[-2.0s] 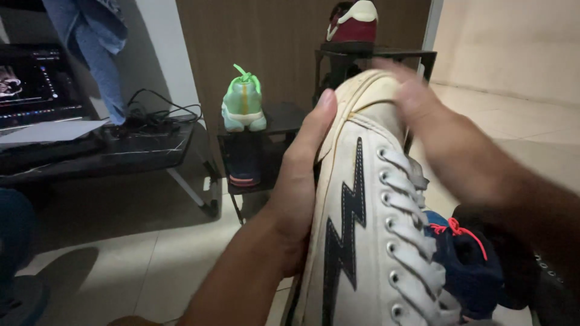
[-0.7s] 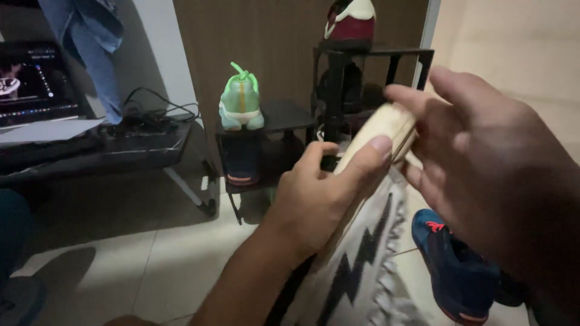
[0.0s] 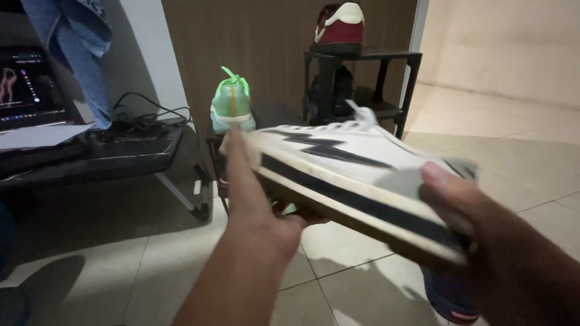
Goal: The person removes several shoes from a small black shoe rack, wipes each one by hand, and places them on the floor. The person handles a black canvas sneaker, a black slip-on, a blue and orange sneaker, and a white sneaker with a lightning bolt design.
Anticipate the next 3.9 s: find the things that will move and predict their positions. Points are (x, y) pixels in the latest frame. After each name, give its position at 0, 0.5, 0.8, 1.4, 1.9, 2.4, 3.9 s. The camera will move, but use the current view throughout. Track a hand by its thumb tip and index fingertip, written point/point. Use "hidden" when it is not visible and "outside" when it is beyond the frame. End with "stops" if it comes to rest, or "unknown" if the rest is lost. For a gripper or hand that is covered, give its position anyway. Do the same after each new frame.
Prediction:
white sneaker with black lightning bolt: (349, 186) (302, 173) (287, 172) (275, 180) (319, 152) (294, 212) (315, 206)
left hand: (230, 132)/(278, 152) (292, 153)/(290, 163) (305, 157)/(282, 164) (280, 173)/(274, 173) (257, 165)/(303, 151) (301, 192)/(334, 187) (285, 175)/(319, 177)
right hand: (422, 174)/(427, 198) (411, 184)/(428, 152) (340, 200)/(363, 135) (353, 186)/(346, 150) (316, 216)/(327, 179) (381, 149)/(374, 122) (386, 164)/(370, 152)

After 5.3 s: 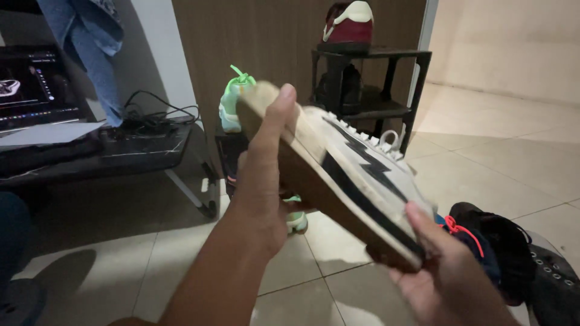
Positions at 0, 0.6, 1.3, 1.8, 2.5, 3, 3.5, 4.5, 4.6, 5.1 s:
white sneaker with black lightning bolt: (340, 177) (353, 188) (349, 168) (348, 173) (358, 203) (351, 213) (353, 219) (352, 222) (348, 220) (360, 209)
left hand: (287, 107)/(306, 134) (366, 157)/(334, 143) (392, 238)/(356, 114) (314, 127)/(291, 141) (339, 133)/(346, 142) (352, 166)/(354, 170) (369, 188)/(340, 189) (333, 164)/(352, 213) (318, 158)/(351, 200) (339, 137)/(369, 184)
right hand: (416, 208)/(394, 207) (401, 143)/(350, 135) (380, 176)/(369, 180) (411, 232)/(385, 216) (440, 204)/(431, 180) (366, 207)/(371, 154) (371, 169)/(372, 160) (370, 207)/(371, 170) (365, 211)/(362, 173) (376, 156)/(365, 141)

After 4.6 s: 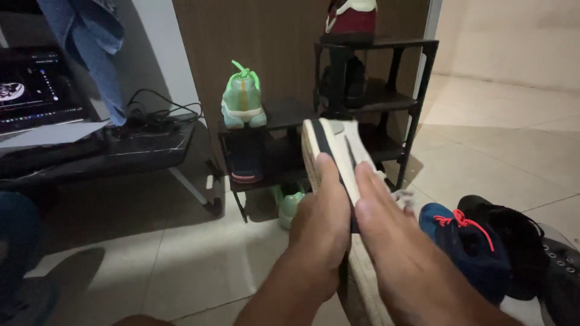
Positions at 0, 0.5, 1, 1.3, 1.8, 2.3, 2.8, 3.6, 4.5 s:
white sneaker with black lightning bolt: (353, 217) (366, 205) (353, 215) (326, 191) (375, 204) (385, 220) (352, 190) (312, 187) (313, 175)
left hand: (322, 154)/(357, 196) (344, 133)/(375, 179) (328, 145)/(379, 165) (287, 132)/(333, 135) (317, 156)/(378, 161) (337, 159)/(391, 177) (350, 146)/(328, 150) (245, 144)/(311, 133) (238, 162)/(311, 150)
right hand: (371, 208)/(367, 169) (382, 151)/(370, 135) (346, 159)/(343, 123) (377, 186)/(365, 138) (416, 91)/(374, 111) (435, 121)/(371, 144) (383, 179)/(345, 174) (289, 259)/(271, 193) (314, 231)/(294, 178)

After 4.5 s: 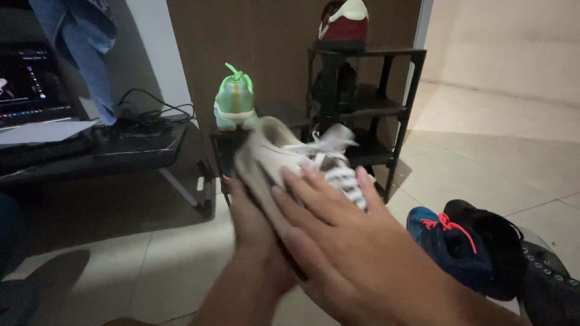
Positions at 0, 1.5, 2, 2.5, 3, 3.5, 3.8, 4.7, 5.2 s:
white sneaker with black lightning bolt: (304, 181) (320, 180) (365, 222) (336, 207) (325, 186) (325, 199) (346, 197) (377, 241) (357, 224)
left hand: (231, 167)/(302, 156) (249, 153)/(317, 150) (280, 152)/(349, 159) (297, 118)/(318, 181) (249, 145)/(318, 149) (236, 131)/(290, 144) (352, 150)/(348, 161) (372, 208)/(387, 230) (351, 175)/(364, 189)
right hand: (304, 235)/(285, 183) (311, 231)/(308, 169) (404, 150)/(361, 135) (340, 222)/(345, 166) (318, 251)/(310, 195) (332, 256)/(328, 185) (342, 225)/(363, 160) (406, 161)/(415, 132) (389, 176)/(393, 153)

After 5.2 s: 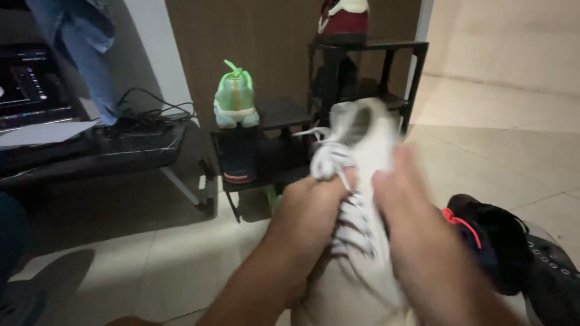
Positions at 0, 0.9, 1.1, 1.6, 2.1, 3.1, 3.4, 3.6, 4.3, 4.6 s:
white sneaker with black lightning bolt: (358, 222) (354, 219) (319, 224) (373, 226) (358, 253) (313, 182) (300, 208) (326, 225) (345, 227) (340, 228)
left hand: (351, 172)/(364, 186) (344, 182)/(351, 198) (304, 186)/(322, 205) (391, 247)/(347, 187) (315, 203)/(352, 222) (259, 167)/(308, 164) (241, 175)/(283, 162) (283, 183)/(322, 187) (323, 178)/(354, 194) (286, 179)/(334, 200)
right hand: (391, 172)/(395, 148) (373, 199)/(399, 165) (347, 257)/(357, 206) (394, 184)/(370, 192) (412, 218)/(406, 230) (289, 239)/(273, 197) (346, 209)/(324, 168) (371, 146)/(326, 143) (382, 128)/(315, 152) (395, 158)/(357, 172)

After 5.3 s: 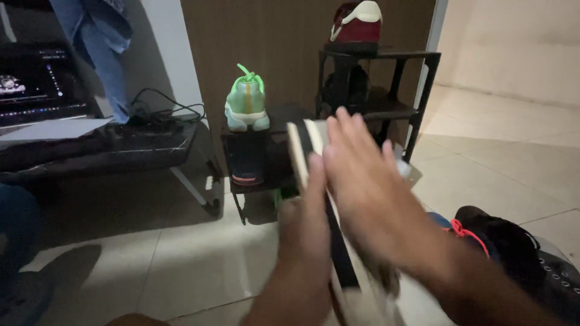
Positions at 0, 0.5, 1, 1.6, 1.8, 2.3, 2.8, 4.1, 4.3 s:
white sneaker with black lightning bolt: (349, 222) (375, 243) (286, 165) (363, 201) (360, 212) (333, 185) (309, 166) (337, 215) (336, 223)
left hand: (312, 156)/(340, 157) (340, 174)/(377, 174) (215, 128)/(264, 110) (297, 136)/(367, 151) (312, 140)/(381, 168) (297, 129)/(329, 168) (261, 117)/(306, 124) (313, 136)/(343, 187) (318, 144)/(352, 191)
right hand: (337, 168)/(336, 126) (342, 157)/(348, 113) (390, 215)/(364, 169) (427, 218)/(425, 162) (449, 145)/(422, 163) (321, 239)/(331, 189) (310, 244)/(310, 178) (372, 194)/(357, 177) (372, 212)/(359, 210)

